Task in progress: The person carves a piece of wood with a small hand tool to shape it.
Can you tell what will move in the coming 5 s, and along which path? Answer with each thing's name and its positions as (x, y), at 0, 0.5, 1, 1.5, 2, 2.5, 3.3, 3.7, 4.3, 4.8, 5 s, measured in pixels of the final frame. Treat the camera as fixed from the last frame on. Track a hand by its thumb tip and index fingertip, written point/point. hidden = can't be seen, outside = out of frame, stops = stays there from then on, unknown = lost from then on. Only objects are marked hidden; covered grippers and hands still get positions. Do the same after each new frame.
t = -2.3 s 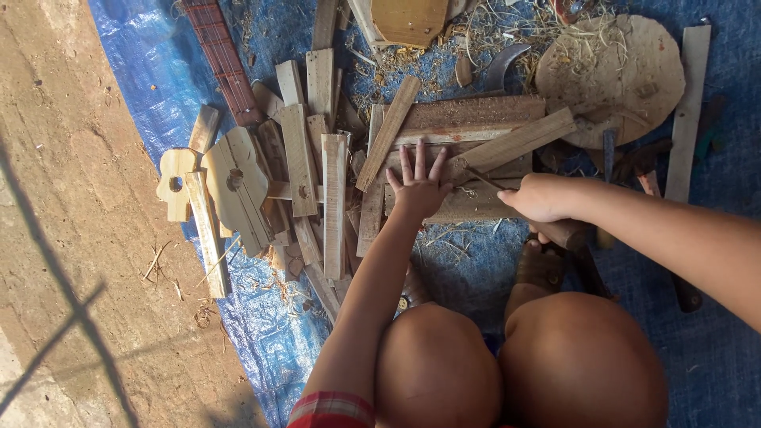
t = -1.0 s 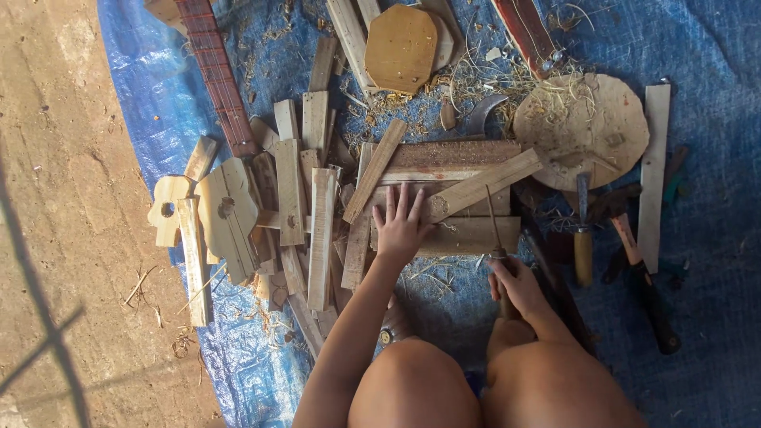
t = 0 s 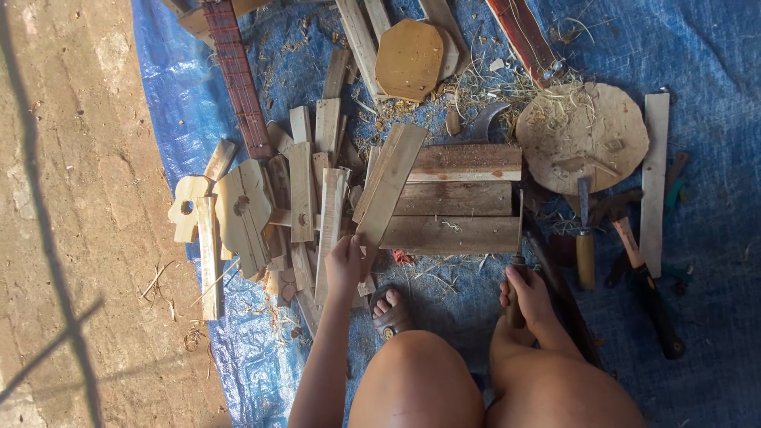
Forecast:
flat wooden slat with a carved hollow: (385, 194) (418, 184) (439, 185) (436, 191) (444, 181) (484, 211) (484, 205) stops
thin carving chisel with a brown wooden handle: (518, 259) (517, 260) (511, 260) (472, 265) (493, 250) (513, 248) (501, 215) (501, 217) (500, 219) (496, 221) (494, 225)
left hand: (355, 238)/(360, 242) (378, 225)/(389, 227) (416, 243)/(417, 234) (406, 238)/(387, 216) (415, 244)/(408, 209) (429, 237)/(432, 200) (438, 236)/(423, 192) stops
right hand: (504, 266)/(501, 270) (502, 268)/(501, 271) (499, 273)/(498, 272) (484, 293)/(489, 260) (519, 285)/(521, 242) (533, 257)/(563, 225) (498, 208)/(511, 210) (503, 208)/(515, 213) (498, 219)/(515, 205) (504, 226)/(515, 218) (494, 227)/(505, 229)

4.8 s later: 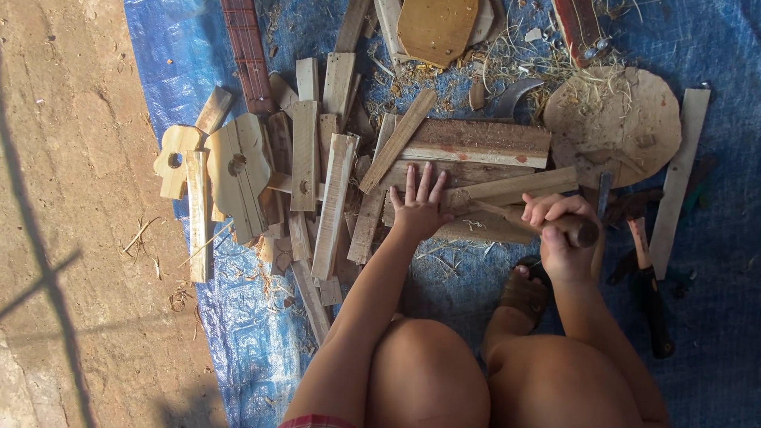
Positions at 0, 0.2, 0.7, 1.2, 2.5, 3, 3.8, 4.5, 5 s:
thin carving chisel with a brown wooden handle: (529, 219) (525, 223) (545, 213) (543, 215) (528, 197) (525, 198) (545, 199) (546, 185) (528, 169)
right hand: (539, 226)/(549, 217) (525, 225)/(536, 228) (594, 197)/(591, 206) (564, 210)/(563, 209) (560, 183)/(570, 186) (546, 179)/(560, 185) (579, 179)/(591, 191) (591, 149)/(602, 161) (548, 128)/(559, 137)

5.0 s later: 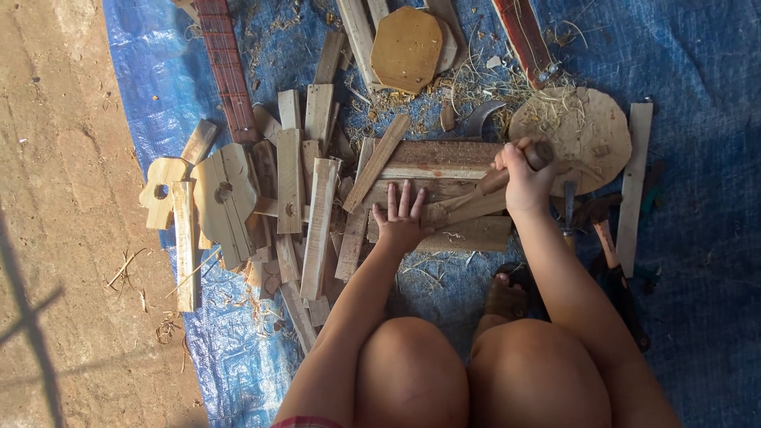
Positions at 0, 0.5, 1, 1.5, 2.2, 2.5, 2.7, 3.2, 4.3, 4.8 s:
thin carving chisel with a brown wooden handle: (493, 183) (495, 201) (491, 205) (508, 226) (495, 216) (498, 224) (479, 216) (497, 209) (494, 234) (504, 223)
right hand: (507, 146)/(518, 153) (508, 178)/(521, 184) (494, 183)/(507, 187) (526, 245)/(525, 219) (492, 229)/(511, 220) (499, 233)/(518, 223) (483, 219)/(480, 202) (496, 215)/(514, 206) (506, 240)/(512, 217) (516, 234)/(520, 205)

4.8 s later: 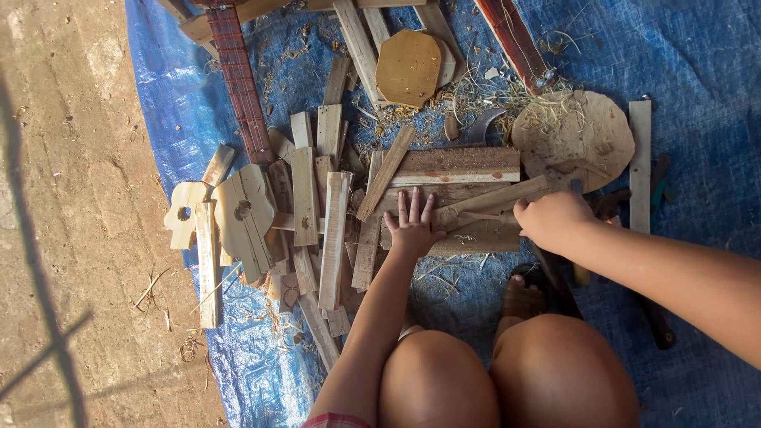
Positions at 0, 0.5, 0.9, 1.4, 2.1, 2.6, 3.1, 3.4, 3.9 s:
thin carving chisel with a brown wooden handle: (514, 220) (510, 224) (506, 230) (507, 231) (506, 221) (500, 238) (499, 237) (505, 233) (501, 223)
right hand: (527, 229)/(528, 201) (510, 227)/(522, 215) (506, 233)/(528, 235) (499, 227)/(528, 237) (512, 221)/(509, 203) (491, 230)/(517, 258) (504, 235)/(525, 235) (491, 225)/(518, 247) (499, 223)/(501, 206)

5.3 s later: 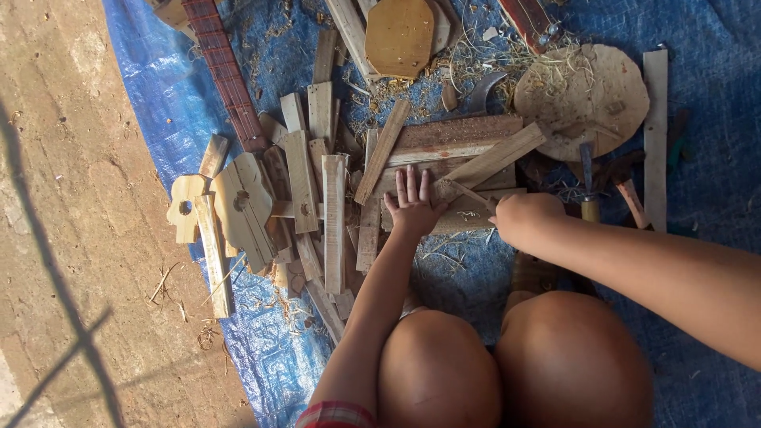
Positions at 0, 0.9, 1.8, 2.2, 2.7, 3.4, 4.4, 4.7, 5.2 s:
thin carving chisel with a brown wooden handle: (499, 212) (506, 207) (505, 209) (496, 217) (503, 212) (513, 191) (506, 208) stops
right hand: (504, 224)/(523, 217) (522, 207)/(529, 195) (516, 210)/(530, 198) (512, 229)/(503, 219) (502, 218)/(528, 220) (519, 199)/(534, 180) (511, 211)/(530, 212) (519, 197)/(534, 192) (500, 209)/(526, 212)

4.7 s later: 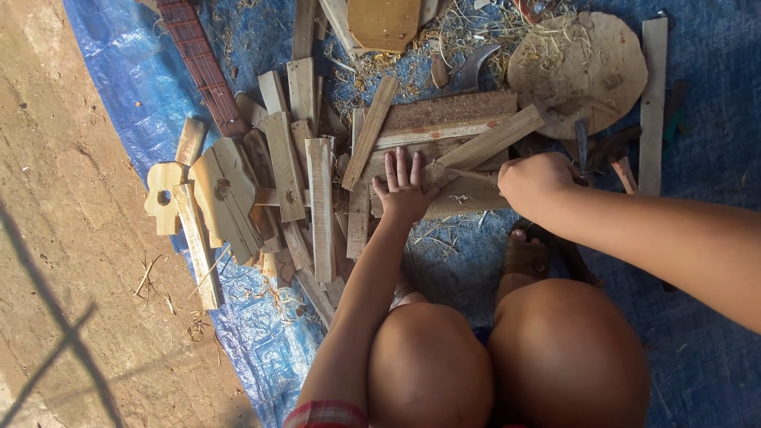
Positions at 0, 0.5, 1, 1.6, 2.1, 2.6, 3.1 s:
thin carving chisel with a brown wooden handle: (504, 182) (499, 185) (505, 185) (501, 178) (500, 196) (511, 188) (496, 201)
right hand: (513, 178)/(529, 172) (494, 191)/(520, 193) (492, 188)/(531, 195) (508, 186)/(530, 179) (486, 189)/(519, 206) (518, 187)/(539, 175) (498, 202)/(512, 195)

